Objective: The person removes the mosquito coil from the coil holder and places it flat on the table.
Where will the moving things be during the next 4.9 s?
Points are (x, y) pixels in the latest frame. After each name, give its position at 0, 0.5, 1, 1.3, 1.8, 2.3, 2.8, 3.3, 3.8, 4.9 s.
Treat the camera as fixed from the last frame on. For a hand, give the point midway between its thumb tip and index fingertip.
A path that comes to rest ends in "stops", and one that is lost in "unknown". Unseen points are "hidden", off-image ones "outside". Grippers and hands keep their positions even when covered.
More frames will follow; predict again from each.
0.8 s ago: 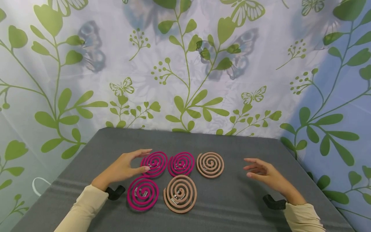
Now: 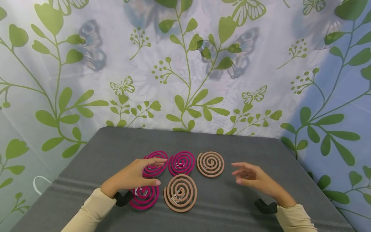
left hand: (166, 172) (172, 178) (174, 185) (174, 186) (173, 187) (171, 188) (170, 189) (170, 190) (169, 191) (172, 184)
right hand: (236, 173) (229, 176) (223, 178) (220, 180) (212, 183) (204, 187) (198, 186) (194, 188) (194, 188) (197, 185)

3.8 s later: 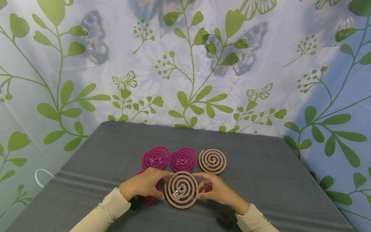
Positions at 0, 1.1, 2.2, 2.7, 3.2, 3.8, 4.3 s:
tan spiral mosquito coil: (181, 189) (184, 186) (195, 179) (204, 177) (214, 170) (225, 165) (234, 163)
left hand: (171, 189) (174, 182) (186, 178) (195, 176) (205, 170) (216, 166) (226, 165)
right hand: (196, 187) (199, 183) (212, 174) (220, 172) (229, 169) (240, 164) (250, 162)

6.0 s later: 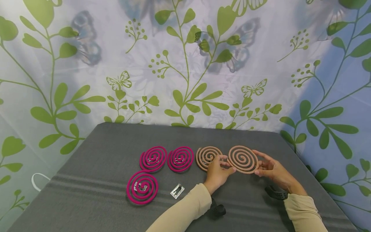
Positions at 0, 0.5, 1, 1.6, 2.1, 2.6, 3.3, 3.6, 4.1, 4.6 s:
left hand: (235, 164) (236, 165) (237, 169) (237, 172) (237, 173) (239, 175) (241, 172) (241, 169) (236, 165) (229, 164)
right hand: (256, 161) (256, 164) (255, 165) (256, 167) (256, 167) (257, 166) (255, 162) (253, 160) (248, 158) (244, 159)

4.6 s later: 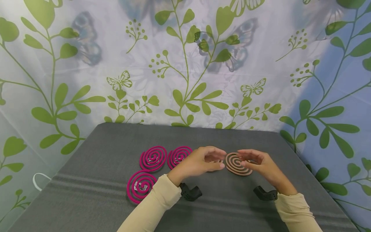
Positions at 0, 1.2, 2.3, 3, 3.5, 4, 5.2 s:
left hand: (228, 162) (186, 163) (149, 168) (136, 173) (135, 174) (136, 176) (136, 180)
right hand: (243, 158) (220, 165) (195, 173) (180, 178) (173, 181) (165, 183) (156, 186)

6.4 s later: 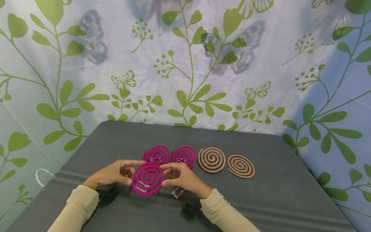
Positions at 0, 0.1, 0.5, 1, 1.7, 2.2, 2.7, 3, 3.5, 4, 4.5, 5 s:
magenta spiral mosquito coil: (148, 179) (149, 177) (153, 172) (162, 166) (176, 168) (185, 169) (194, 170) (199, 169) (209, 168) (219, 167) (228, 166) (236, 164)
left hand: (143, 174) (144, 173) (147, 169) (154, 164) (168, 165) (176, 166) (185, 166) (190, 165) (200, 165) (210, 164) (219, 164) (227, 162)
right hand: (163, 176) (164, 174) (168, 169) (175, 165) (189, 167) (198, 168) (206, 168) (212, 168) (221, 167) (231, 165) (239, 164) (247, 162)

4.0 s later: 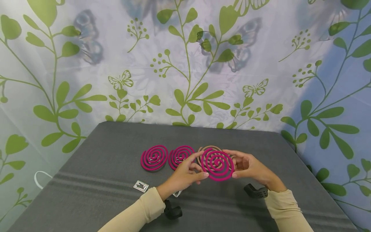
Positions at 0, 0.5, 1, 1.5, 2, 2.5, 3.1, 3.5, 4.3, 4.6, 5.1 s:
magenta spiral mosquito coil: (217, 165) (226, 164) (234, 162) (241, 161) (248, 160) (255, 161) (260, 161) (264, 163) (266, 163) stops
left hand: (208, 163) (217, 163) (225, 161) (234, 159) (241, 160) (248, 161) (253, 161) (257, 162) (259, 164) stops
right hand: (229, 163) (237, 162) (245, 160) (254, 160) (261, 159) (268, 161) (273, 164) (277, 166) (280, 167) stops

